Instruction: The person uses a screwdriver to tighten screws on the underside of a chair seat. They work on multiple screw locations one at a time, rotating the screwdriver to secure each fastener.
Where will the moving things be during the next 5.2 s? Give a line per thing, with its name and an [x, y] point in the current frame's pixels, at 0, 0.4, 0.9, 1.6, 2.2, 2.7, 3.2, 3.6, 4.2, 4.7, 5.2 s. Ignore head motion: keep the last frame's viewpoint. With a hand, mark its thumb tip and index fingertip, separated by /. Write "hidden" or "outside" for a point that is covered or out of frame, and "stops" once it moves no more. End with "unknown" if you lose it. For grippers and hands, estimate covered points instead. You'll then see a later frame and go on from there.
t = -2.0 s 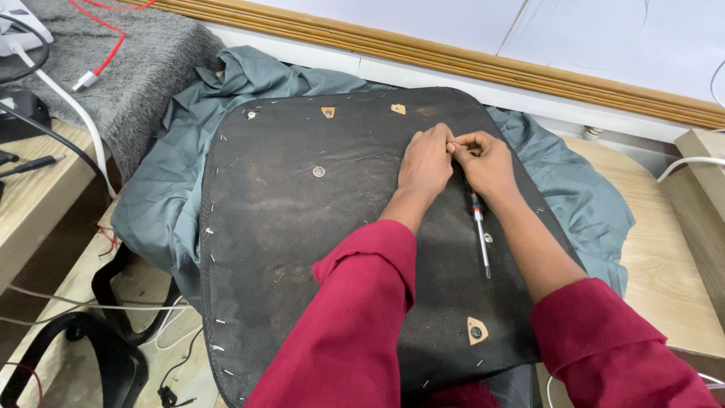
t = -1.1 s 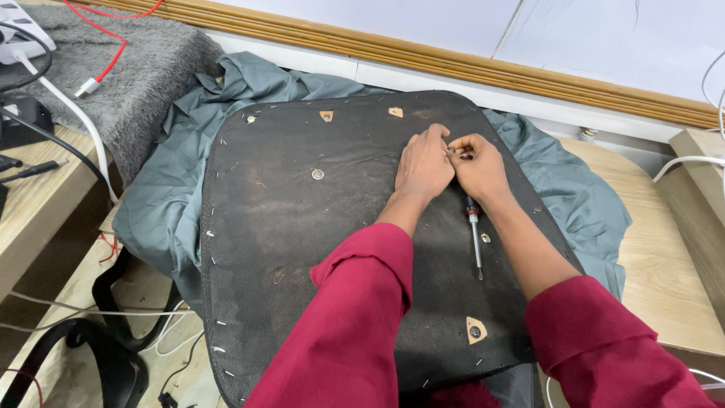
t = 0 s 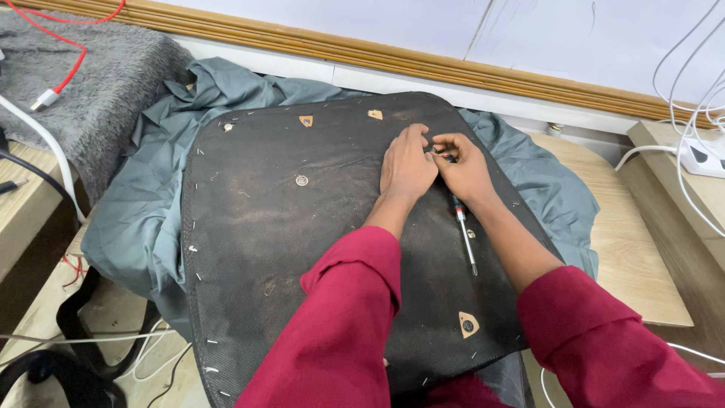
left hand: [428, 154]/[424, 128] [428, 155]/[424, 133] [423, 153]/[425, 135] [425, 151]/[424, 130] [422, 153]/[425, 139] [424, 154]/[426, 144] [427, 151]/[425, 137] [427, 151]/[428, 140] [428, 152]/[435, 150] stops
right hand: [430, 154]/[435, 141] [433, 156]/[434, 144] [432, 157]/[437, 149] [433, 157]/[439, 153] [433, 156]/[438, 151] [432, 156]/[433, 145] [435, 158]/[435, 149] [436, 158]/[439, 152] [435, 158]/[441, 155] [443, 157]/[451, 136] [444, 160]/[456, 129]

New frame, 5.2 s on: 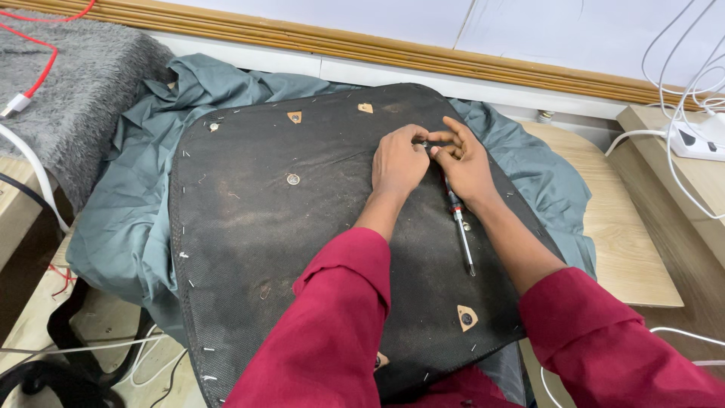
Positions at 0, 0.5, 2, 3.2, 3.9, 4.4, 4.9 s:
left hand: [415, 146]/[423, 136] [417, 148]/[416, 121] [430, 149]/[424, 131] stops
right hand: [434, 151]/[446, 119] [435, 150]/[445, 120] [440, 152]/[445, 130] stops

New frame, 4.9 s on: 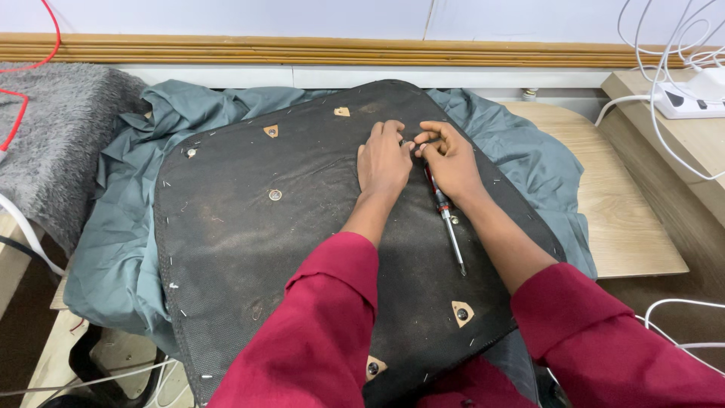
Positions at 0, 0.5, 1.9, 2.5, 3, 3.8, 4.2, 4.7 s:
left hand: [408, 146]/[401, 128] [408, 145]/[397, 124] [402, 148]/[405, 126] [402, 153]/[405, 126] [403, 146]/[405, 125] [413, 149]/[407, 138] stops
right hand: [426, 147]/[422, 125] [426, 148]/[422, 126] [426, 148]/[422, 128] [425, 148]/[422, 128] [427, 147]/[423, 126] [424, 145]/[423, 128] [422, 146]/[424, 133] [418, 155]/[427, 142]

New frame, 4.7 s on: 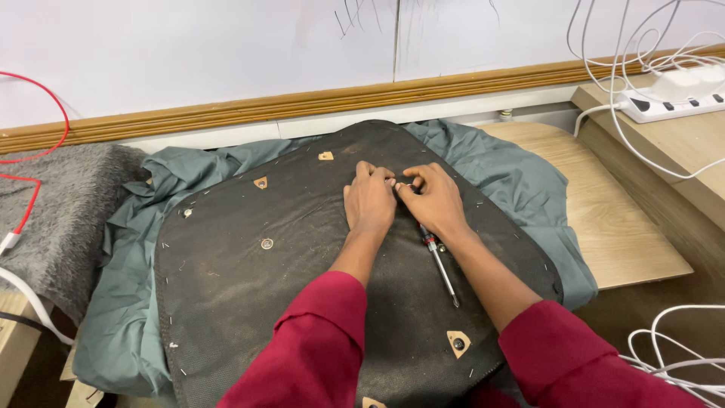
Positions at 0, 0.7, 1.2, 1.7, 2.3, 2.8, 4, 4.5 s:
left hand: [392, 181]/[391, 177] [385, 186]/[390, 175] [386, 181]/[386, 170] [387, 182]/[384, 164] [388, 178]/[378, 165] [389, 183]/[381, 170] stops

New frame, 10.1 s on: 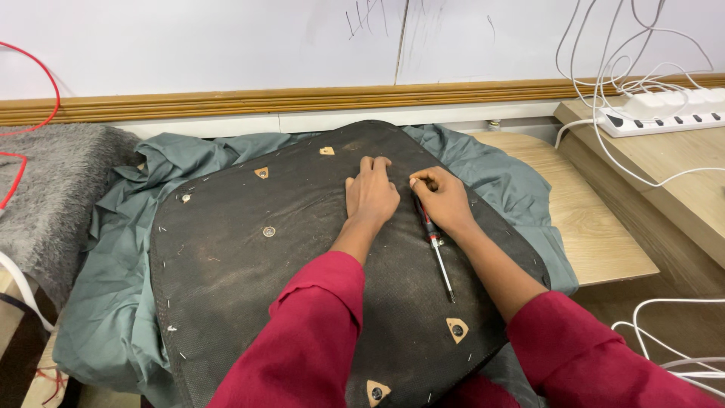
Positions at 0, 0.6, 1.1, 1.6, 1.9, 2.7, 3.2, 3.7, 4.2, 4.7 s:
right hand: [413, 181]/[414, 179] [413, 179]/[414, 179] [413, 179]/[414, 180] [415, 179]/[416, 178] [413, 179]/[414, 179] [414, 178]/[416, 178] [414, 179]/[416, 179] [414, 178]/[415, 178] [412, 179]/[415, 177] [413, 203]/[426, 173]

